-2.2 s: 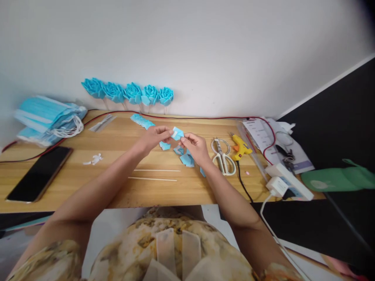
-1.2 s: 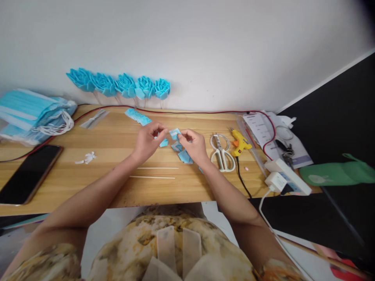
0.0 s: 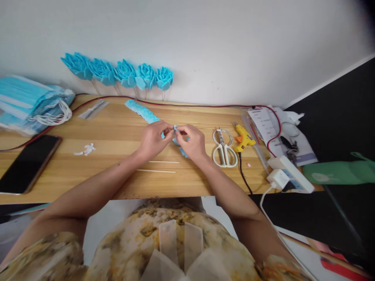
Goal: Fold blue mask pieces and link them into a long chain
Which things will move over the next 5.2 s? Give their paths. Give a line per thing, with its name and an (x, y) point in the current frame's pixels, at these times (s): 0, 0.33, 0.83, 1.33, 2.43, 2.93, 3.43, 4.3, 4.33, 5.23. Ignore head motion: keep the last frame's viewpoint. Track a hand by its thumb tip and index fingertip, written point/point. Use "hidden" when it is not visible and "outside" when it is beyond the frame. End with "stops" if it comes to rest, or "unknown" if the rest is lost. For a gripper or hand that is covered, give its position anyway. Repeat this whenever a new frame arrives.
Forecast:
left hand: (172, 131)/(174, 133) (172, 130)/(174, 133) (171, 123)/(171, 129) (178, 132)/(172, 134) (174, 131)/(172, 133) (173, 131)/(173, 133) (173, 130)/(170, 132) (170, 123)/(166, 128) (171, 124)/(168, 130) (172, 127)/(174, 130)

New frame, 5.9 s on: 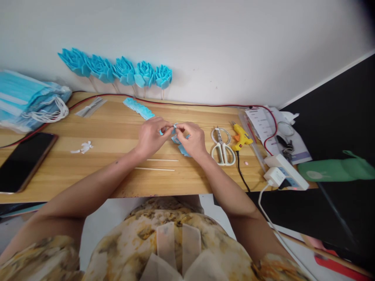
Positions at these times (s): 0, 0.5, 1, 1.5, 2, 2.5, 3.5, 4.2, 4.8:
right hand: (177, 129)/(173, 130) (178, 130)/(174, 130) (178, 130)/(174, 131) (179, 128)/(176, 130) (177, 128)/(178, 132) (179, 129)/(181, 134) (177, 130)/(174, 131) stops

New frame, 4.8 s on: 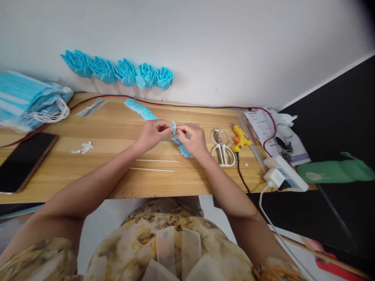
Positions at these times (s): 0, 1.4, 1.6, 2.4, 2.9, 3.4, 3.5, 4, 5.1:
left hand: (173, 129)/(171, 134) (173, 124)/(168, 133) (175, 127)/(169, 132) (171, 122)/(167, 126) (173, 127)/(174, 129) (174, 127)/(175, 128) (173, 128)/(173, 130) (170, 128)/(172, 131) (77, 133)/(79, 140)
right hand: (178, 130)/(174, 133) (179, 129)/(184, 134) (178, 129)/(183, 134) (179, 127)/(179, 131) (178, 128)/(177, 130) (178, 129)/(174, 130) (177, 129)/(174, 131) (178, 129)/(174, 131) (181, 126)/(180, 128)

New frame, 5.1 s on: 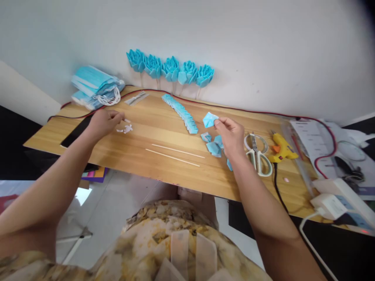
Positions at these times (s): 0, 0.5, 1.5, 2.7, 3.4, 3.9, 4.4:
folded blue mask piece: (210, 120) (211, 120) (202, 128) (216, 121) (195, 138) (194, 135) (193, 133)
left hand: (124, 116)/(124, 121) (128, 114)/(129, 112) (172, 185)/(168, 194) (187, 124)/(190, 125) (183, 132)/(185, 136) (183, 130)/(182, 135) (183, 131)/(182, 136)
right hand: (216, 121)/(214, 123) (217, 121)/(215, 122) (206, 126)/(205, 126) (220, 119)/(217, 122) (198, 135)/(197, 139) (198, 133)/(197, 136) (196, 130)/(195, 132)

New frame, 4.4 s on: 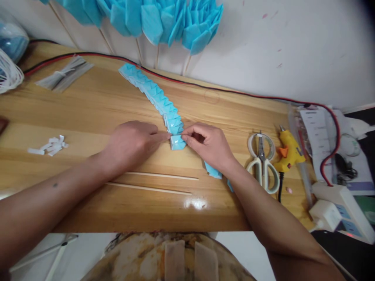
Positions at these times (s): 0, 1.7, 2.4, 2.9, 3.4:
left hand: (161, 139)/(161, 142) (165, 141)/(167, 143) (162, 140)/(167, 140) stops
right hand: (183, 136)/(181, 139) (188, 139)/(175, 138) (192, 138)/(176, 134) (200, 131)/(181, 128) (206, 127)/(187, 117)

